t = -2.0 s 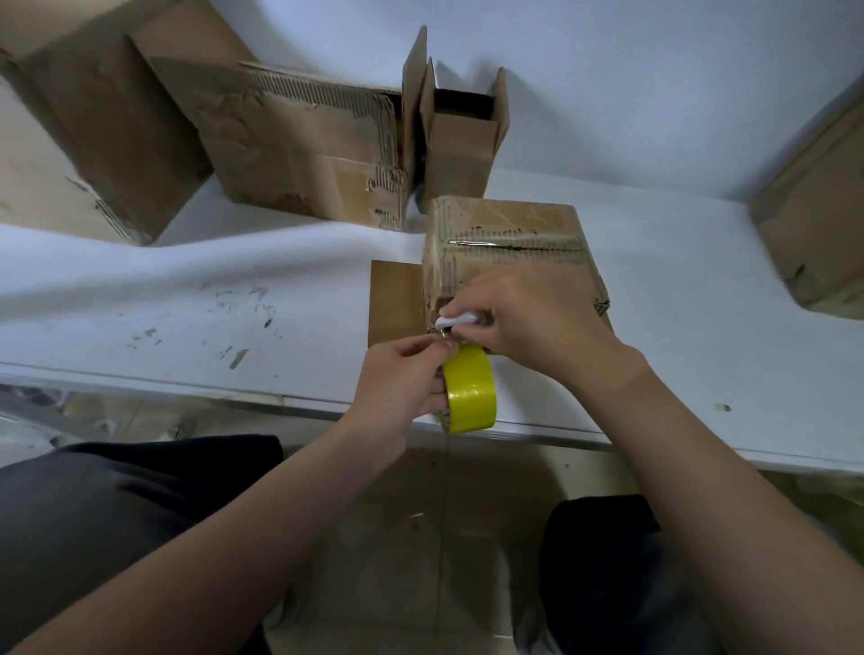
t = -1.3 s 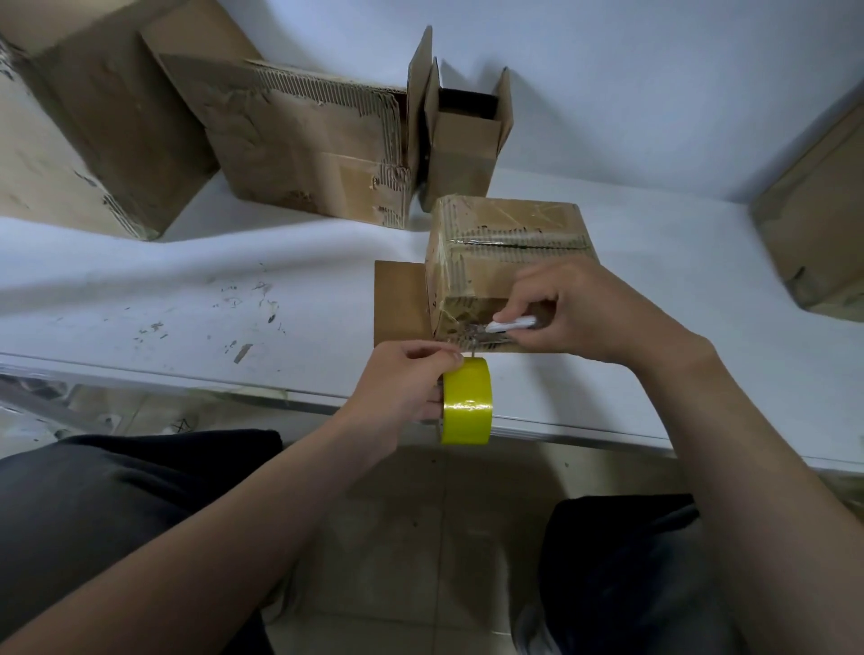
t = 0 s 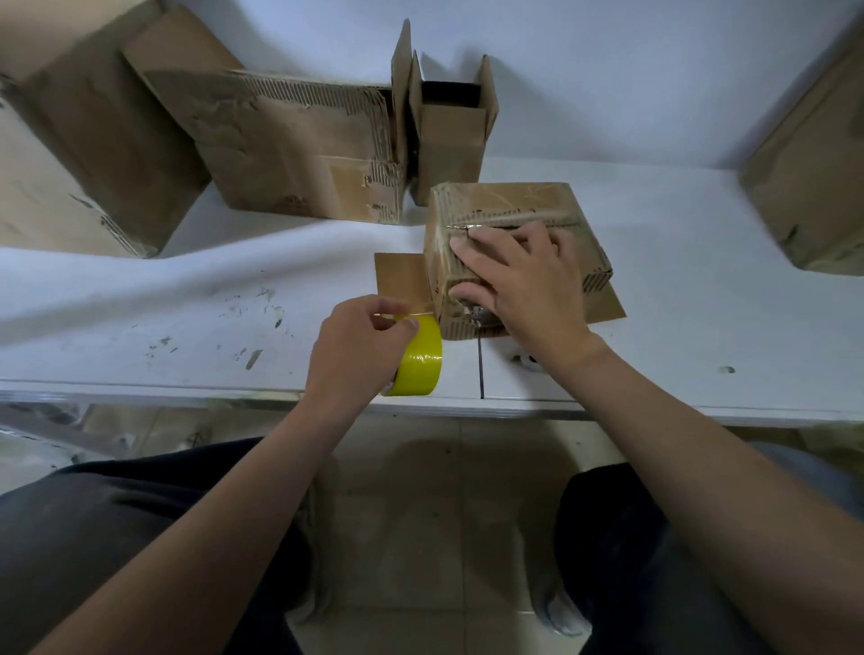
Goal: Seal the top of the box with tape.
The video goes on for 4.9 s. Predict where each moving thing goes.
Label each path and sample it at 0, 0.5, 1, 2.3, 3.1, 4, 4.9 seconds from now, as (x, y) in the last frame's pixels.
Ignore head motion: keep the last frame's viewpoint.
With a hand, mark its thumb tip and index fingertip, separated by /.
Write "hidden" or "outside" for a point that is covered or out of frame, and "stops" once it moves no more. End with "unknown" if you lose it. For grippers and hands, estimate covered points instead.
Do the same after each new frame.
small taped cardboard box with shipping label: (510, 254) (512, 255) (510, 251) (497, 285) (503, 294) (485, 266) (485, 266)
yellow tape roll: (416, 355) (408, 358) (433, 356) (427, 341) (405, 305) (503, 344) (560, 329)
small white box cutter: (528, 359) (528, 359) (528, 359) (567, 285) (552, 295) (609, 338) (625, 347)
left hand: (413, 312)/(404, 299) (403, 317)/(399, 304) (435, 315)/(434, 306) (432, 303)/(415, 278) (402, 273)/(384, 238) (494, 294)/(496, 275) (517, 285)/(520, 297)
right hand: (455, 281)/(466, 241) (443, 279)/(468, 249) (500, 309)/(501, 288) (557, 289)/(558, 288) (535, 296)/(545, 298) (601, 309)/(606, 304) (558, 370)/(545, 313)

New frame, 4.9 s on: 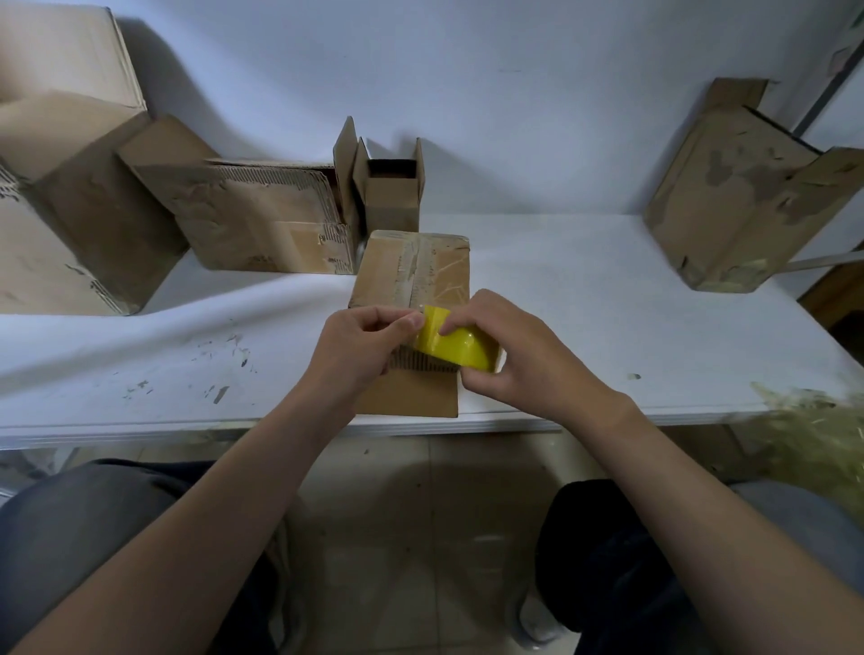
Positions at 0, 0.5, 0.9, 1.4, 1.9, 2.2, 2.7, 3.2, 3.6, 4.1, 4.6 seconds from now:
small taped cardboard box with shipping label: (412, 300) (412, 300) (412, 300) (412, 300) (412, 300) (403, 298) (383, 296) (385, 302) (397, 304) (416, 320) (419, 321)
yellow tape roll: (456, 340) (537, 310) (512, 326) (500, 319) (490, 324) (482, 326) (446, 333) (454, 333) (473, 329) hidden hidden
left hand: (421, 309)/(425, 319) (340, 280)/(339, 292) (334, 302)/(334, 308) (332, 295)/(332, 301) (344, 299)/(346, 300) (331, 295)/(330, 296) (426, 317)/(327, 274) (366, 285)/(300, 279) (333, 290)/(344, 326) (390, 299)/(373, 317) (420, 316)/(370, 309)
right hand: (459, 374)/(440, 328) (534, 336)/(514, 312) (502, 347)/(486, 329) (491, 338)/(476, 319) (476, 342)/(471, 326) (466, 346)/(464, 328) (428, 353)/(442, 306) (437, 355)/(443, 306) (449, 358)/(451, 303) (442, 308)/(465, 285) (452, 308)/(466, 310)

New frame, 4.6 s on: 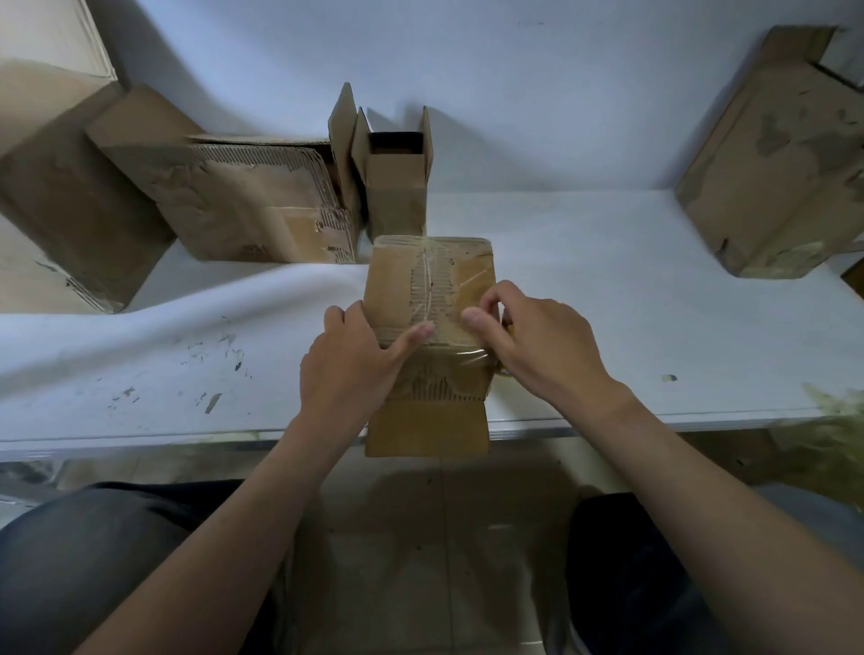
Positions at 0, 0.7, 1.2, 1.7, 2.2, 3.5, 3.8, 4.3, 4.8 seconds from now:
small taped cardboard box with shipping label: (429, 324) (428, 322) (417, 309) (391, 304) (396, 303) (431, 292) (433, 282) stops
yellow tape roll: hidden (509, 336) (482, 346) (451, 364) (446, 364) (425, 384) (413, 371) (416, 369) (420, 370)
small white box cutter: (551, 360) (551, 360) (551, 360) (551, 360) (551, 360) (551, 360) (551, 360) (549, 352) (452, 333)
left hand: (431, 319)/(374, 308) (391, 337)/(352, 299) (370, 318)/(347, 304) (423, 345)/(331, 278) (424, 343)/(335, 285) (399, 338)/(367, 263) (393, 326)/(358, 333) (403, 345)/(397, 340) (404, 336)/(397, 340)
right hand: (468, 311)/(484, 311) (468, 359)/(476, 312) (438, 371)/(444, 315) (434, 399)/(436, 339) (423, 383)/(424, 351) (433, 395)/(418, 357) (426, 376)/(411, 338) (540, 352)/(562, 356) (443, 345)/(431, 323)

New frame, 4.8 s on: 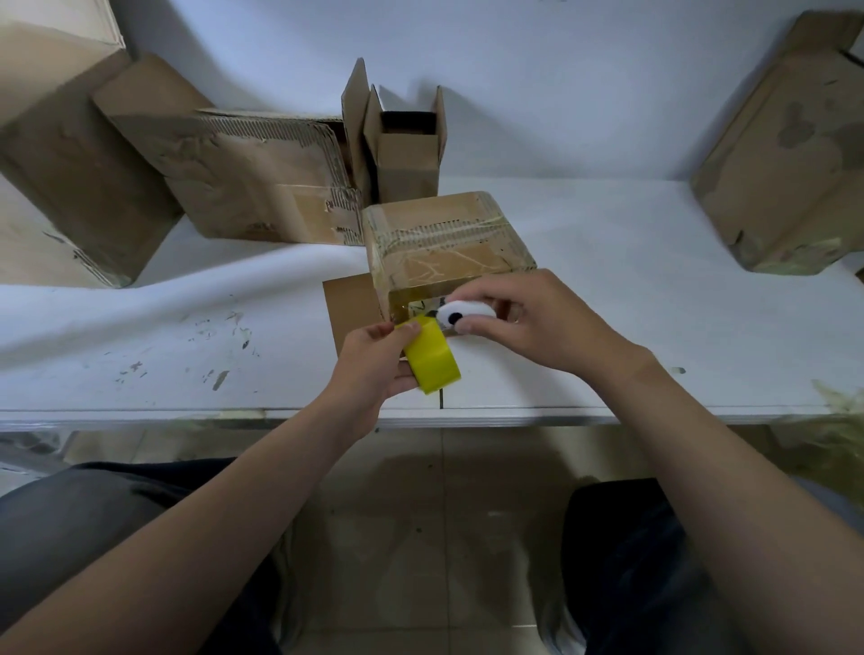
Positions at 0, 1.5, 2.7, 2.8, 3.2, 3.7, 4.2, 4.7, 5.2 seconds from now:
small taped cardboard box with shipping label: (443, 263) (443, 263) (406, 272) (408, 270) (412, 267) (409, 264) (415, 257) stops
yellow tape roll: (429, 354) (442, 381) (445, 393) (446, 393) (444, 417) (399, 382) (425, 351) (444, 339) (443, 349)
small white box cutter: (464, 316) (449, 306) (495, 349) stops
left hand: (415, 319)/(407, 323) (436, 333)/(432, 338) (439, 344)/(441, 350) (439, 345)/(441, 352) (442, 365)/(440, 373) (390, 334)/(399, 335) (438, 337)/(432, 304) (449, 318)/(425, 254) (445, 316)/(406, 298)
right hand: (455, 328)/(443, 306) (437, 327)/(432, 316) (434, 296)/(421, 271) (417, 314)/(401, 284) (408, 307)/(397, 268) (422, 313)/(404, 255) (430, 318)/(424, 303) (444, 301)/(454, 301) (449, 286)/(457, 298)

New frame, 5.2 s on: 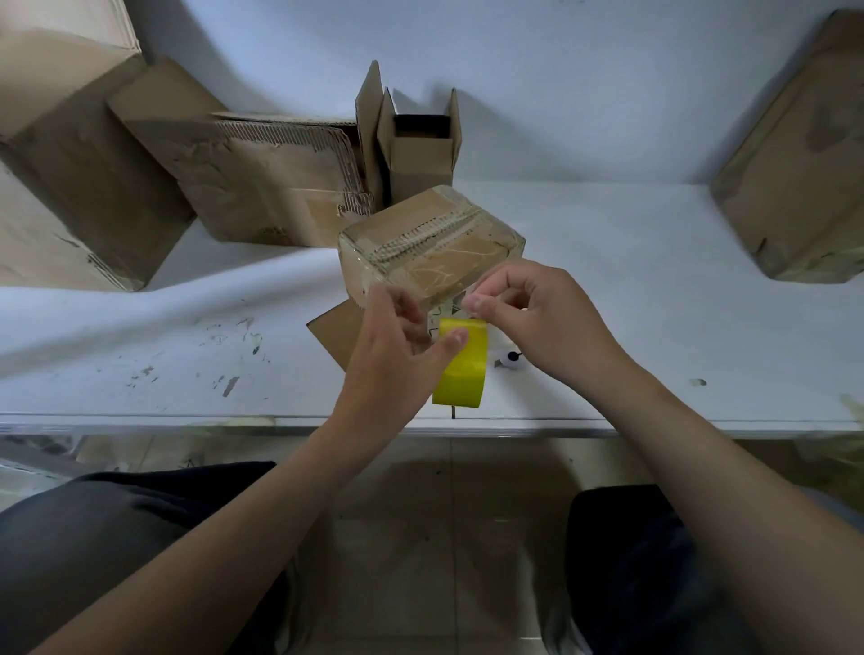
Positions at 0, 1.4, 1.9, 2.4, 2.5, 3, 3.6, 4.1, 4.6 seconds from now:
small taped cardboard box with shipping label: (429, 261) (429, 261) (429, 261) (429, 261) (429, 261) (424, 270) (438, 273) (501, 205) (653, 187)
yellow tape roll: (459, 362) (444, 338) (415, 352) (338, 360) (297, 315) (215, 319) (234, 325) stops
left hand: (460, 327)/(420, 307) (455, 318)/(427, 298) (417, 318)/(397, 276) (336, 319)/(313, 292) (306, 316)/(264, 263) (298, 284)/(279, 243) (393, 239)/(391, 228) (452, 225)/(425, 131) (587, 230)/(587, 177)
right hand: (464, 296)/(473, 308) (458, 310)/(456, 310) (424, 294)/(425, 305) (335, 316)/(338, 313) (337, 312)/(334, 308) (469, 267)/(494, 216) (479, 261)/(482, 256) (632, 135)/(600, 180) (710, 248)/(750, 191)

